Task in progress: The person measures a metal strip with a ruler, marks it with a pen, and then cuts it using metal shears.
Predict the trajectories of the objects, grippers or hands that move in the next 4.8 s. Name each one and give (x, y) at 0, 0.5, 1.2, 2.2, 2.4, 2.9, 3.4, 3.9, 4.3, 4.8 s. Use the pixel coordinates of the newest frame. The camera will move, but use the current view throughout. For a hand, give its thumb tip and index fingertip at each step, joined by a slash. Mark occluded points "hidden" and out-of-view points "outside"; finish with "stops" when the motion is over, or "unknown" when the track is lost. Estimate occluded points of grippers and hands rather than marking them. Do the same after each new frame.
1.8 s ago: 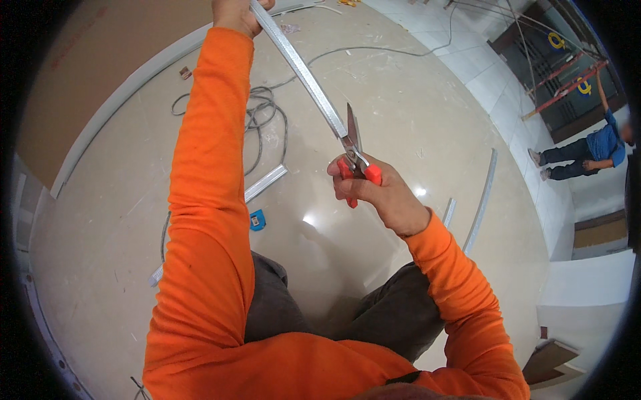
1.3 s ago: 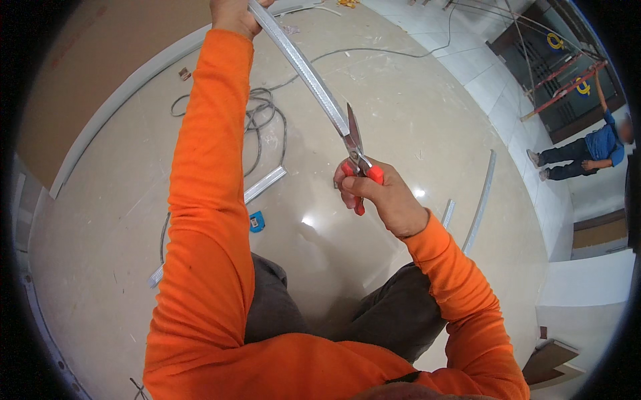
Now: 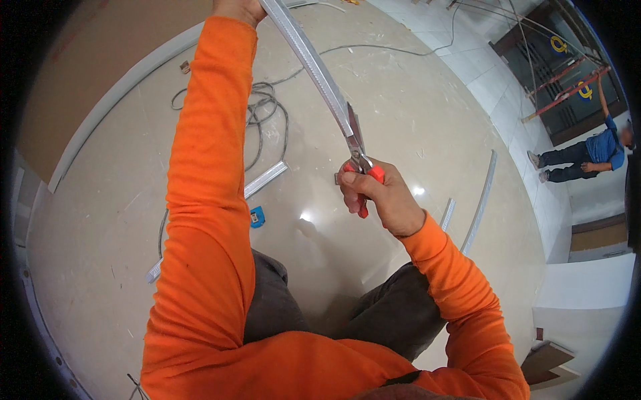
silver metal channel strip: (301, 50) (302, 49) (296, 36) (301, 37) (301, 36) (287, 32) (293, 42) (295, 41) (296, 41) (236, 22)
red-handled metal shears: (361, 161) (359, 163) (368, 155) (370, 156) (370, 154) (356, 155) (359, 155) (356, 160) (354, 163) (377, 132)
right hand: (346, 174)/(345, 186) (344, 177)/(349, 192) (359, 177)/(354, 170) (354, 172)/(356, 184) (355, 170)/(358, 186) (345, 178)/(348, 173) (347, 178)/(343, 173) (344, 176)/(347, 192) (339, 181)/(343, 192) (370, 153)/(371, 138)

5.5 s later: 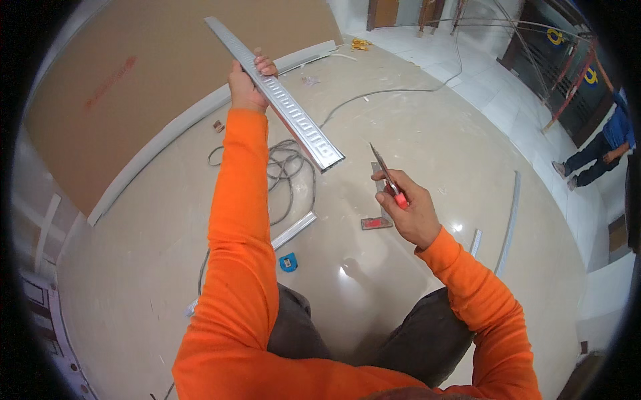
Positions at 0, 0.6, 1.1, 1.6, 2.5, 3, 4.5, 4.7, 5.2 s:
silver metal channel strip: (273, 90) (274, 84) (278, 96) (294, 98) (315, 104) (314, 105) (337, 126) (347, 130) (323, 112)
red-handled metal shears: (391, 182) (406, 147) (382, 170) (374, 168) (388, 165) (389, 163) (372, 183) (370, 182) (377, 171)
left hand: (240, 56)/(260, 49) (236, 57)/(253, 50) (229, 46)/(269, 31) (258, 57)/(273, 51) (282, 62)/(298, 60) (279, 59)/(297, 66) (338, 66)/(343, 75) (355, 73)/(359, 84) (323, 65)/(340, 80)
right hand: (381, 195)/(378, 179) (379, 156)/(384, 154) (360, 185)/(366, 161) (340, 194)/(353, 167) (363, 172)/(362, 166) (366, 182)/(373, 153) (357, 193)/(352, 187) (353, 200)/(350, 194) (355, 191)/(352, 177)

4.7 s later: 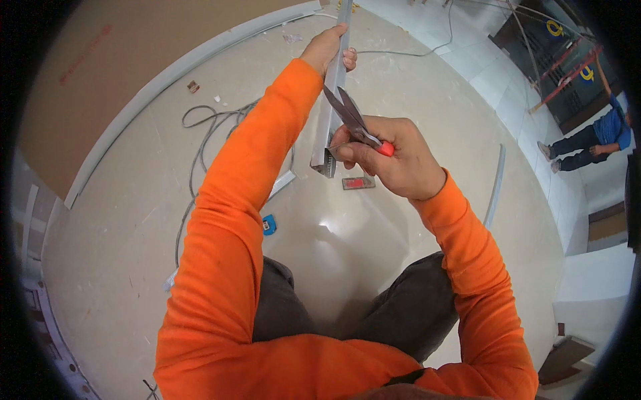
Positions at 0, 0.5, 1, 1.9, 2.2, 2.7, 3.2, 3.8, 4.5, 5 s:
silver metal channel strip: (335, 80) (307, 64) (334, 74) (271, 65) (249, 64) (320, 57) (321, 58) (295, 48) (265, 55) (291, 68)
red-handled metal shears: (362, 133) (370, 121) (338, 134) (409, 97) (370, 92) (424, 99) (412, 104) (413, 101) (351, 162) (350, 182)
left hand: (345, 25)/(348, 37) (310, 16)/(327, 31) (352, 50)/(352, 58) (361, 45)/(362, 58) (311, 20)/(318, 37) (269, 25)/(288, 29) (270, 15)/(284, 21) (252, 11)/(275, 7) (223, 3)/outside outside
right hand: (342, 152)/(339, 146) (345, 142)/(341, 127) (336, 147)/(330, 124) (393, 115)/(393, 115) (351, 93)/(350, 83) (394, 101)/(396, 95) (396, 110)/(392, 106) (396, 109)/(391, 107) (341, 173)/(339, 184) (339, 181)/(343, 201)

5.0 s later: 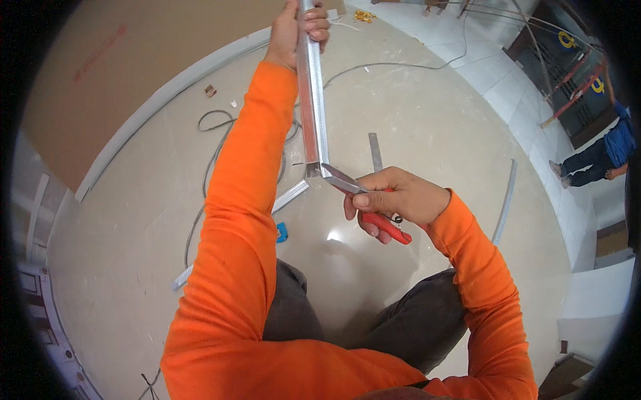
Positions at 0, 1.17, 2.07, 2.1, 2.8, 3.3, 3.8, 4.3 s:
silver metal channel strip: (311, 80) (319, 62) (338, 67) (339, 65) (294, 37) (325, 49) (344, 52) (351, 54)
red-handled metal shears: (366, 198) (399, 124) (411, 134) (412, 132) (415, 127) (417, 111) (426, 115) (433, 115)
left hand: outside/(311, 4) (295, 42)/(304, 43) (322, 42)/(326, 45) (322, 41)/(325, 45) (256, 27)/(267, 25) (282, 17)/(293, 16) (293, 14)/(305, 16) (297, 19)/(313, 21)
right hand: (355, 197)/(358, 215) (391, 133)/(389, 124) (389, 140)/(378, 143) (388, 140)/(377, 141) (394, 134)/(395, 133) (403, 118)/(406, 110) (406, 123)/(407, 111) (402, 131)/(404, 113)

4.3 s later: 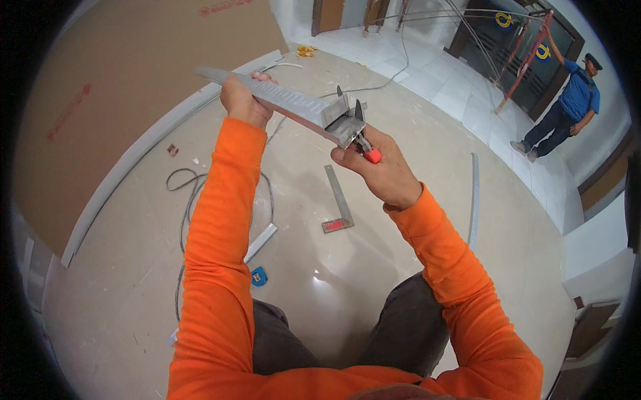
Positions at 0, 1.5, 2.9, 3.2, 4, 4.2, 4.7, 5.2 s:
silver metal channel strip: (282, 100) (270, 99) (237, 98) (234, 97) (258, 93) (260, 92) (262, 89) (262, 94)
red-handled metal shears: (361, 138) (363, 133) (358, 139) (355, 142) (379, 131) (384, 130) (396, 124) (392, 124)
left hand: (235, 74)/(248, 74) (228, 84)/(239, 79) (198, 70)/(220, 64) (193, 70)/(218, 60) (202, 63)/(227, 47) (198, 63)/(226, 43) (195, 75)/(227, 55) (188, 86)/(218, 67)
right hand: (334, 160)/(336, 144) (345, 147)/(343, 145) (339, 155)/(335, 150) (336, 158)/(332, 153) (348, 141)/(341, 135) (352, 139)/(348, 131) (375, 127)/(362, 121) (376, 124)/(360, 121)

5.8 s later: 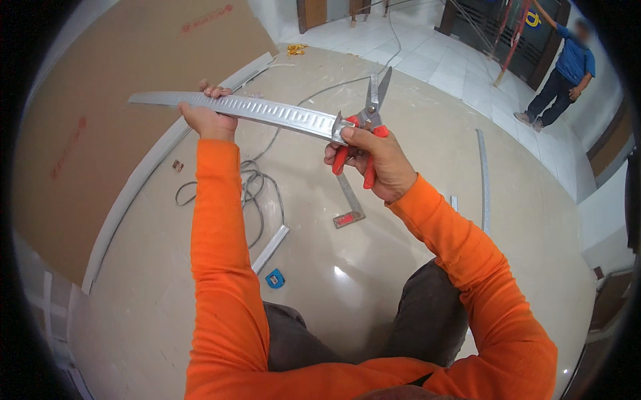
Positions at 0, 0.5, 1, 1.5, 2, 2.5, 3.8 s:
silver metal channel strip: (248, 109) (278, 111) (309, 110) (325, 135) (288, 82) (298, 87) (301, 83)
red-handled metal shears: (369, 118) (386, 114) (406, 99) (395, 101) (364, 113) (353, 125) (372, 110)
left hand: (177, 104)/(204, 82) (216, 98)/(232, 91) (264, 97)/(291, 103) (326, 159)/(339, 130) (303, 98)/(298, 81) (282, 93)/(288, 71) (292, 92)/(301, 68)
right hand: (347, 129)/(334, 134) (360, 119)/(342, 123) (373, 113)/(357, 104) (373, 103)/(359, 108) (351, 136)/(349, 131) (337, 142)/(336, 130) (359, 138)/(346, 120)

